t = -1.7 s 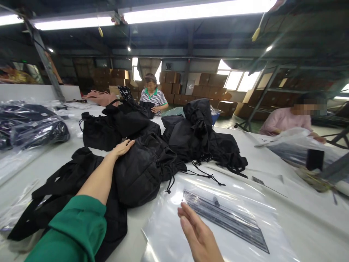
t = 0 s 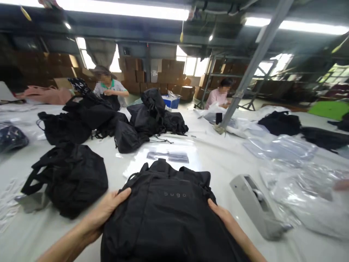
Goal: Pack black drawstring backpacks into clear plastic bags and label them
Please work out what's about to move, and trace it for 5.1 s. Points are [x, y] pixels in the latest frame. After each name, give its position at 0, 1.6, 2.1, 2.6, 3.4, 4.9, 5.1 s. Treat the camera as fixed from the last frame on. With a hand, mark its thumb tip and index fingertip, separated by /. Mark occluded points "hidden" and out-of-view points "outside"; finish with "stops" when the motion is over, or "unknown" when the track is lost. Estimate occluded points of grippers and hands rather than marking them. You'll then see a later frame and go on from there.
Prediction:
black drawstring backpack: [166, 218] [172, 255] [184, 227] [177, 234] [173, 247] [170, 209] [166, 213]
right hand: [206, 197]/[199, 206] [207, 231]/[205, 223] unknown

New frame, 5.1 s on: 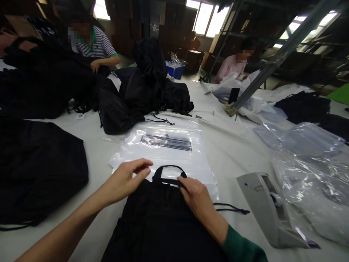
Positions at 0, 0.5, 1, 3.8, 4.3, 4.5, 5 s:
black drawstring backpack: [161, 226] [164, 230] [171, 242] outside [162, 217] stops
clear plastic bag: [164, 151] [164, 151] [164, 151] [164, 151] [164, 163] [164, 158] [167, 157]
stack of clear plastic bags: [164, 153] [164, 153] [164, 153] [164, 153] [165, 165] [165, 160] [168, 157]
left hand: [152, 173]/[157, 171] [170, 213]/[167, 193] [161, 216]/[168, 222] [141, 226]/[144, 206] [127, 142]/[114, 139] [137, 142]/[124, 138] [136, 140]/[132, 140]
right hand: [180, 189]/[175, 184] [175, 242]/[168, 238] [178, 188]/[171, 174] [197, 233]/[191, 216] [210, 158]/[218, 157] [199, 147]/[208, 148] [198, 141]/[200, 142]

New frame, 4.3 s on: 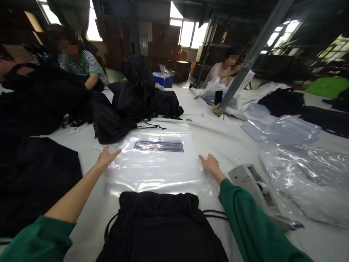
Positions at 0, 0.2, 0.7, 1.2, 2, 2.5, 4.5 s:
black drawstring backpack: [161, 229] [161, 229] [161, 229] [161, 229] [161, 229] [161, 229] [164, 202]
clear plastic bag: [158, 164] [159, 160] [161, 159] [161, 158] [163, 155] [159, 147] [165, 167]
stack of clear plastic bags: [158, 165] [159, 161] [161, 158] [160, 152] stops
left hand: [120, 147]/[108, 145] [131, 146]/[118, 145] [130, 145]/[127, 146] [156, 166]/[153, 157] [156, 156]/[152, 161] [164, 165]/[165, 151] [129, 188]/[131, 187]
right hand: [201, 154]/[209, 153] [190, 145]/[199, 146] [189, 141]/[192, 141] [180, 167]/[181, 166] [169, 164]/[168, 155] [169, 152]/[169, 151] [194, 186]/[193, 189]

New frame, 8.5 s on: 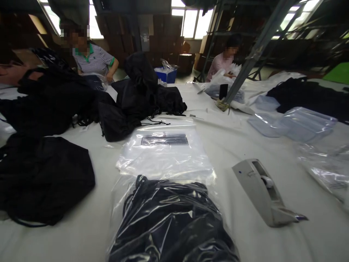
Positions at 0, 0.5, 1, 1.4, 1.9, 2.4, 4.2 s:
black drawstring backpack: hidden hidden [163, 198] [159, 203] [162, 216] [163, 221] [158, 196]
clear plastic bag: hidden hidden [163, 201] [161, 206] [162, 218] [163, 226] [159, 200]

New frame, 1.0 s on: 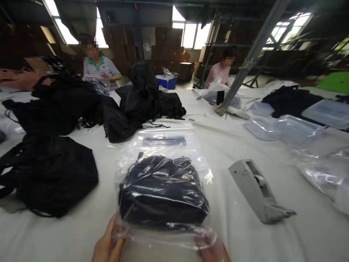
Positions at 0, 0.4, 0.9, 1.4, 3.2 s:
black drawstring backpack: [164, 193] [160, 195] [163, 208] [163, 212] [158, 188]
clear plastic bag: [164, 195] [161, 198] [163, 210] [163, 216] [160, 192]
left hand: [123, 226]/[119, 209] [111, 227]/[114, 212] [108, 243]/[111, 230] outside/[159, 250] [149, 235]/[145, 222]
right hand: [199, 231]/[194, 232] [220, 216]/[217, 219] outside [173, 255]/[174, 255] [161, 234]/[160, 226]

